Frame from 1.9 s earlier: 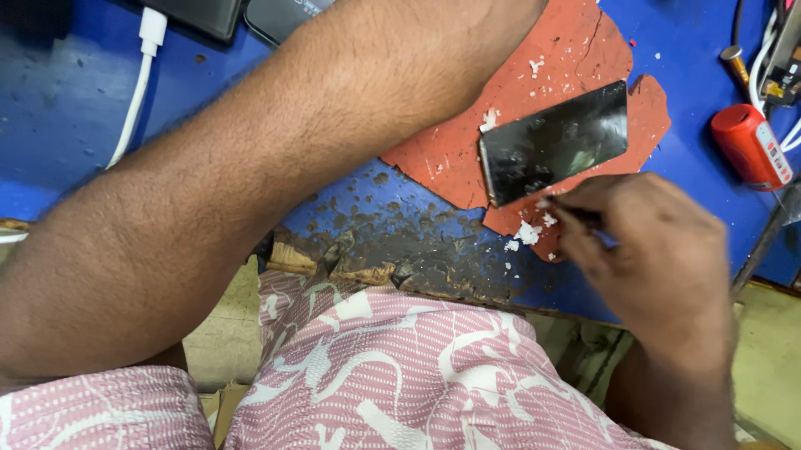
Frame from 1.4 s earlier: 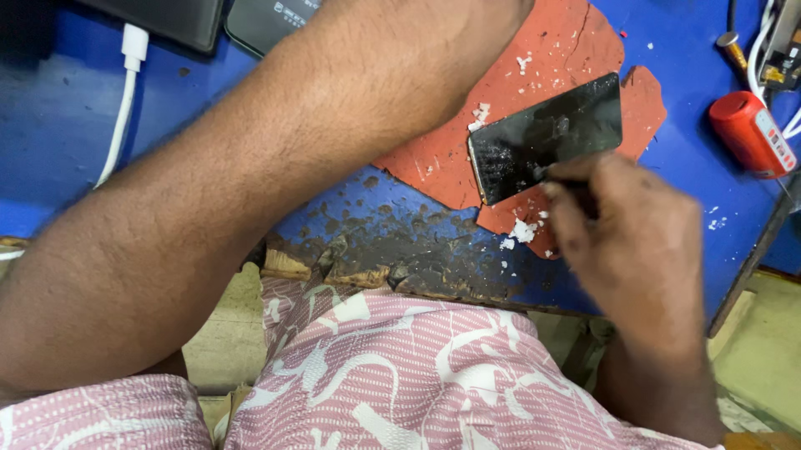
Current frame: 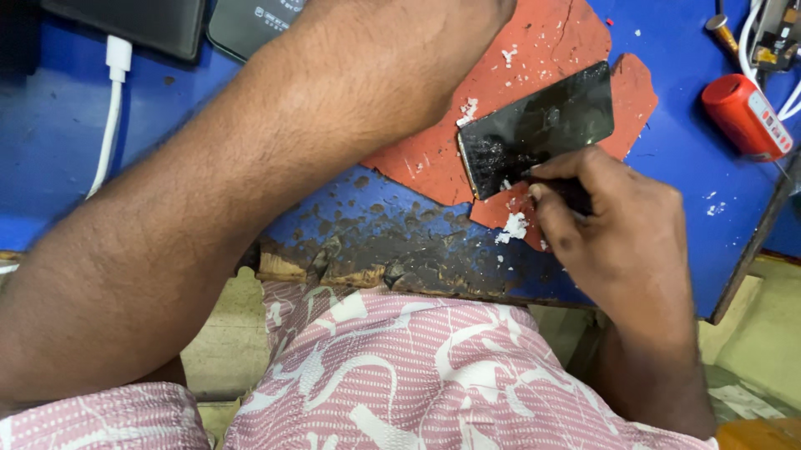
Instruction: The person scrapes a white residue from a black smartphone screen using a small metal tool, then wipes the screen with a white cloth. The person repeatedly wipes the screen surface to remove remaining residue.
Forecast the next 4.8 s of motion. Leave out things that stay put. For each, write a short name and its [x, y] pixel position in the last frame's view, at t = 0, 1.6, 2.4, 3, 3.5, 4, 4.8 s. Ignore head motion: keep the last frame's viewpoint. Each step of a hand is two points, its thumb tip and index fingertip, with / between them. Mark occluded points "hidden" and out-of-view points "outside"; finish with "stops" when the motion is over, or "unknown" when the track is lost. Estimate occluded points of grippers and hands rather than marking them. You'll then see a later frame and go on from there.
left hand: [437, 51]/[453, 27] [445, 37]/[456, 20] outside [514, 31]/[488, 0] [536, 136]/[525, 86] [517, 40]/outside [509, 31]/outside
right hand: [537, 187]/[546, 173] [523, 142]/[536, 124] [506, 167]/[506, 144] [508, 165]/[507, 142] [513, 157]/[519, 132] [510, 154]/[515, 127] [514, 149]/[516, 121]

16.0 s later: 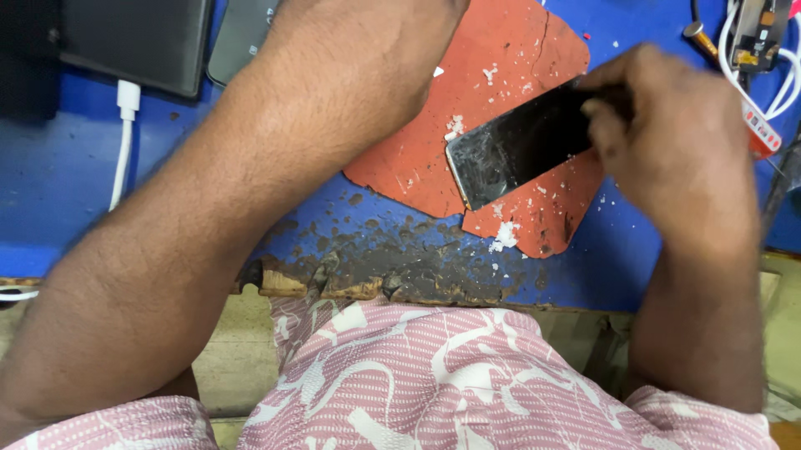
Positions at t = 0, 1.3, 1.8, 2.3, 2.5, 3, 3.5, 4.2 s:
black smartphone screen: [528, 141] [528, 141] [528, 141] [528, 141] [528, 141] [528, 141] [528, 141] [545, 139]
dark shiny plastic film: [606, 100] [719, 326] hidden hidden hidden hidden hidden hidden
left hand: [402, 35]/[426, 5] [403, 30]/[395, 27] outside outside outside [323, 98]/[345, 90] [389, 82]/[397, 59] [491, 193]/[511, 113]
right hand: [578, 113]/[586, 85] [746, 319]/[741, 316] [494, 347]/[498, 334] [505, 335]/[507, 340] [606, 310]/[604, 310] [670, 272]/[676, 268] [636, 223]/[635, 229] [614, 224]/[625, 224]

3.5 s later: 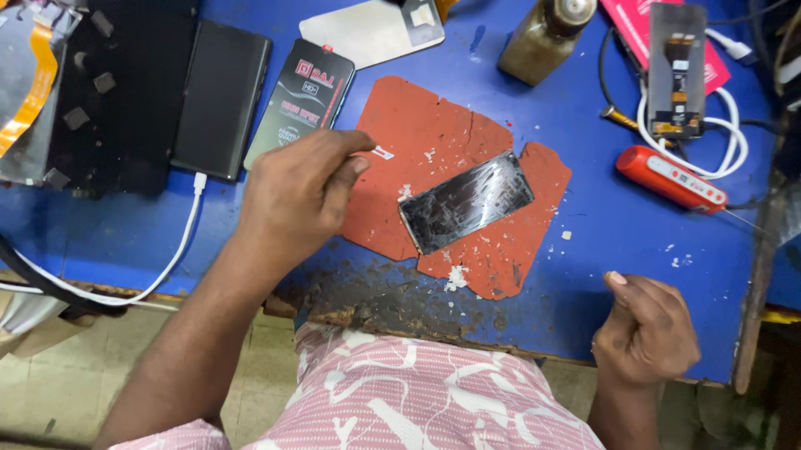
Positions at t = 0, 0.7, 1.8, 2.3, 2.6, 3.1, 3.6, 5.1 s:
black smartphone screen: [466, 202] [482, 198] [481, 208] [468, 204] stops
white cloth: hidden hidden hidden hidden hidden [698, 214] [534, 176] [445, 265]
left hand: [362, 163]/[365, 148] [460, 244]/[464, 180] [451, 200]/[486, 149] [439, 193]/[466, 155] [432, 181]/[464, 142] [444, 181]/[475, 144] [416, 159]/[429, 141] [397, 156]/[412, 137]
right hand: [621, 276]/[618, 281] [593, 275]/[598, 275] unknown

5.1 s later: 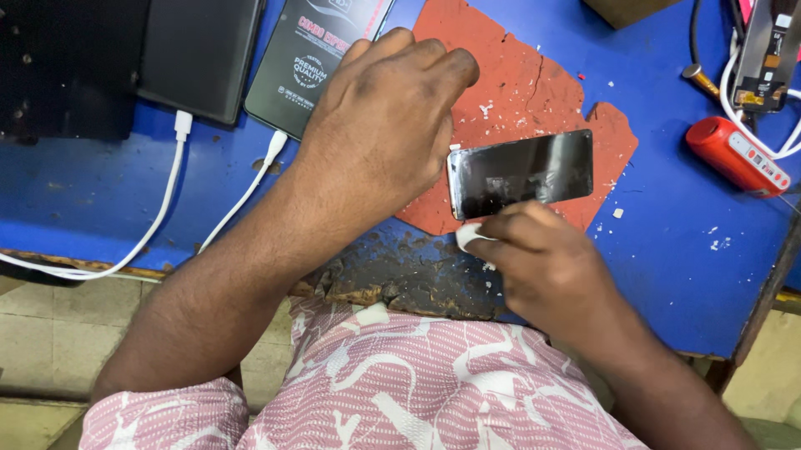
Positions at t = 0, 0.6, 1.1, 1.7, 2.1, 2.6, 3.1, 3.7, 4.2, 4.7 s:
white cloth: [471, 235] [479, 205] [506, 185] [531, 153] [584, 150] [583, 184] [529, 214] [548, 208] [516, 217] [532, 216]
left hand: [436, 105]/[459, 83] [434, 107]/[451, 86] [432, 112]/[449, 91] [416, 128]/[445, 100] [414, 133]/[432, 112] [420, 145]/[437, 123] [431, 126]/[445, 108] [477, 65]/[488, 51] [455, 127]/[466, 122] [455, 148]/[467, 145]
right hand: [514, 259]/[476, 240] [479, 249]/[467, 214] [494, 237]/[494, 192] [512, 207]/[521, 167] [546, 212]/[554, 174] [559, 210]/[565, 176] [527, 239]/[529, 218] [546, 233]/[533, 208] [540, 238]/[526, 215] [529, 241]/[519, 220]

